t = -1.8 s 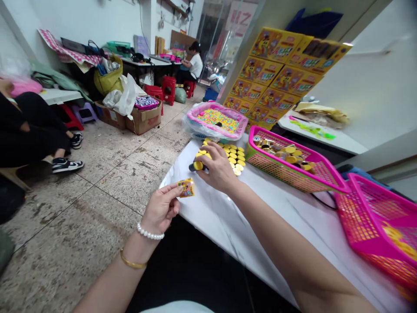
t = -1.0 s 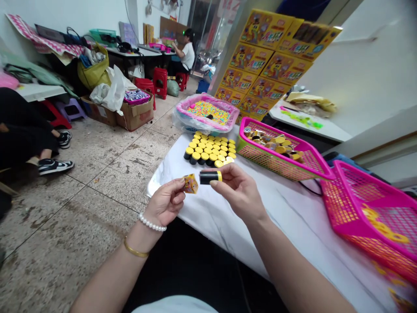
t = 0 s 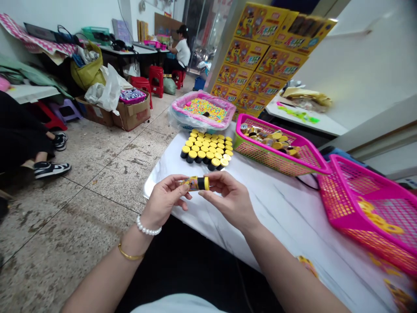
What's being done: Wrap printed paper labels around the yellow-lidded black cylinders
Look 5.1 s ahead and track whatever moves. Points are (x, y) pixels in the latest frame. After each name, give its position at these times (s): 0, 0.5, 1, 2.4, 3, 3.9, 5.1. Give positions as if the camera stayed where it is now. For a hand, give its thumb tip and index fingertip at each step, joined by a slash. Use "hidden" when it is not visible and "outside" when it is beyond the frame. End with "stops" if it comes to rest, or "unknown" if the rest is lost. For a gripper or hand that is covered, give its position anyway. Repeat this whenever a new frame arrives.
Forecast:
yellow-lidded black cylinder: (201, 183) (213, 186) (216, 184) (215, 192) hidden hidden hidden
printed yellow label: (191, 183) (206, 185) (213, 182) (214, 191) hidden hidden hidden
small stack of printed labels: (308, 265) (308, 265) (308, 265) (308, 265) (308, 265) (320, 274) (327, 283)
left hand: (194, 185)/(190, 180) (206, 180)/(204, 178) (221, 188)/(217, 183) (220, 177)/(211, 188) (221, 186)/(209, 185) (225, 193)/(207, 187) (219, 190)/(202, 185)
right hand: (200, 193)/(206, 181) (216, 192)/(215, 179) (218, 193)/(220, 184) (216, 196)/(216, 187) (314, 148)/(307, 145) (309, 272)/(317, 271) (318, 281)/(321, 284)

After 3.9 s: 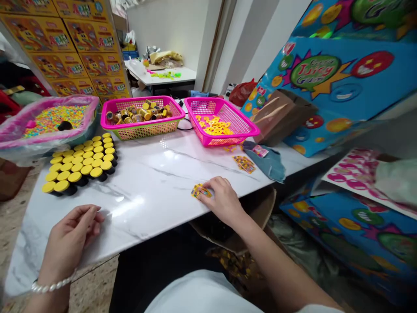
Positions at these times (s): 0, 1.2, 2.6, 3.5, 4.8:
printed yellow label: hidden hidden (98, 201) (89, 224) (35, 235)
small stack of printed labels: (201, 191) (205, 193) (107, 200) (107, 199) hidden
left hand: (100, 207)/(97, 210) (103, 205)/(95, 210) (96, 205)/(102, 205) (80, 232)/(87, 226) (24, 239)/(33, 237)
right hand: (200, 194)/(202, 189) (206, 194)/(206, 195) (105, 205)/(104, 197) (87, 222)/(100, 235) (64, 196)/(63, 199)

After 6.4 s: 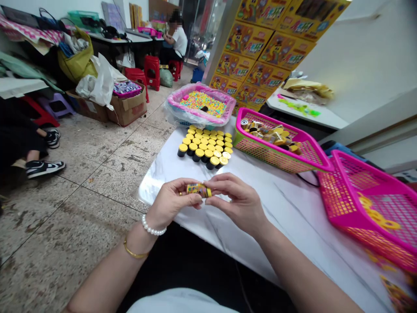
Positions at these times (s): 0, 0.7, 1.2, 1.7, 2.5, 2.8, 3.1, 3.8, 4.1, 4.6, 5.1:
yellow-lidded black cylinder: (203, 191) (207, 191) (212, 188) (209, 192) (209, 193) (209, 191) (208, 193) (205, 197) (207, 190) stops
printed yellow label: (197, 190) (201, 190) (207, 188) (204, 190) (207, 192) (206, 191) (204, 191) (201, 196) (202, 188) (200, 190) (206, 190)
left hand: (204, 194)/(200, 184) (208, 190)/(202, 186) (206, 188)/(202, 181) (211, 194)/(209, 192) (208, 177)/(200, 193) (208, 180)/(203, 188) (210, 188)/(206, 186) (206, 199)/(208, 193) (210, 192)/(207, 188) (209, 193)/(205, 187) (206, 182)/(202, 186)
right hand: (203, 197)/(202, 184) (209, 198)/(208, 184) (213, 193)/(213, 182) (209, 197)/(209, 189) (206, 202)/(210, 184) (209, 200)/(211, 188) (213, 186)/(208, 188) (208, 198)/(210, 202) (212, 184)/(208, 199) (204, 201)/(209, 191) (208, 198)/(205, 181)

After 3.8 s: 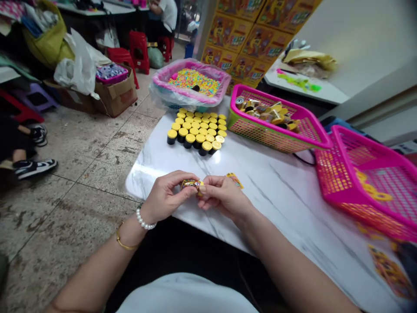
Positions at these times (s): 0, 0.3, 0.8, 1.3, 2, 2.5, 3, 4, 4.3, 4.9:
printed yellow label: (191, 185) (192, 177) (191, 179) (197, 179) (193, 186) (196, 182) (194, 175) hidden hidden hidden
printed yellow label: hidden hidden hidden hidden hidden hidden hidden (232, 178) (218, 177) (188, 178)
left hand: (197, 188)/(199, 181) (200, 180)/(199, 176) (199, 181)/(196, 175) (196, 170)/(193, 175) (199, 165)/(190, 187) (197, 169)/(193, 184) (205, 172)/(197, 187) (203, 179)/(201, 179) (216, 181)/(208, 180) (183, 178)/(182, 179)
right hand: (197, 187)/(202, 191) (202, 172)/(200, 187) (194, 190)/(200, 179) (198, 187)/(196, 169) (199, 191)/(202, 191) (201, 190)/(203, 187) (201, 182)/(199, 179) (233, 182)/(231, 184) (225, 180)/(222, 181) (196, 176)/(192, 180)

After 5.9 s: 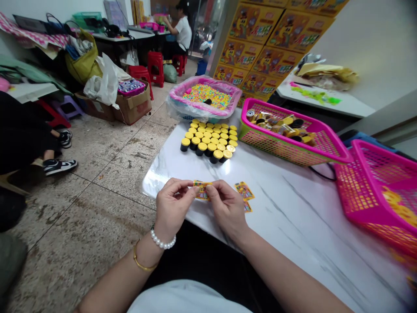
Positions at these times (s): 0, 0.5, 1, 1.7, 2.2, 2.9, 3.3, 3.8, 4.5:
yellow-lidded black cylinder: (201, 149) (201, 149) (201, 149) (218, 176) (215, 179) (213, 180) (214, 178) (211, 179) (213, 192)
printed yellow label: (201, 190) (194, 186) (174, 189) (197, 177) (202, 180) (207, 179) (207, 177) (207, 178) (211, 191)
left hand: (197, 188)/(196, 186) (200, 190)/(195, 187) (177, 183)/(173, 188) (196, 175)/(193, 176) (203, 174)/(200, 180) (212, 175)/(209, 172) (210, 177)/(207, 167) (216, 185)/(213, 178) (213, 176)/(208, 188)
right hand: (209, 185)/(208, 196) (200, 183)/(200, 195) (201, 152)/(201, 151) (226, 174)/(219, 166) (213, 182)/(219, 176) (219, 184)/(215, 174) (216, 184)/(215, 175) (213, 189)/(212, 180) (216, 194)/(213, 185)

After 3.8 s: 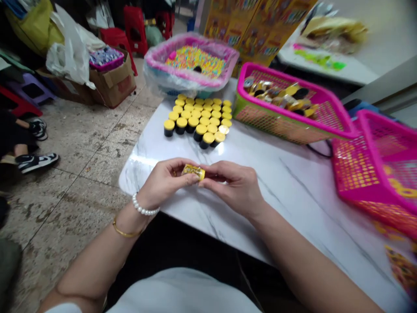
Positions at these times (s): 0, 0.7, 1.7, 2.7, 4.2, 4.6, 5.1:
yellow-lidded black cylinder: (197, 173) (196, 193) (280, 98) hidden hidden hidden hidden
printed yellow label: (192, 172) (196, 190) (286, 90) hidden hidden hidden hidden
yellow-lidded black cylinder: (207, 140) (207, 140) (207, 140) (207, 140) (207, 140) (205, 152) (205, 173)
printed yellow label: (236, 185) (236, 185) (236, 185) (197, 182) (180, 188) (181, 183) (185, 176)
left hand: (203, 181)/(200, 172) (197, 172)/(194, 184) (200, 170)/(197, 165) (196, 176)/(192, 179) (184, 186)/(179, 185) (182, 180)/(183, 179) (184, 173)/(185, 174)
right hand: (199, 185)/(198, 174) (202, 194)/(199, 181) (282, 104)/(284, 98) (196, 184)/(196, 178) (197, 162)/(199, 155) (205, 154)/(204, 153) (211, 170)/(208, 162)

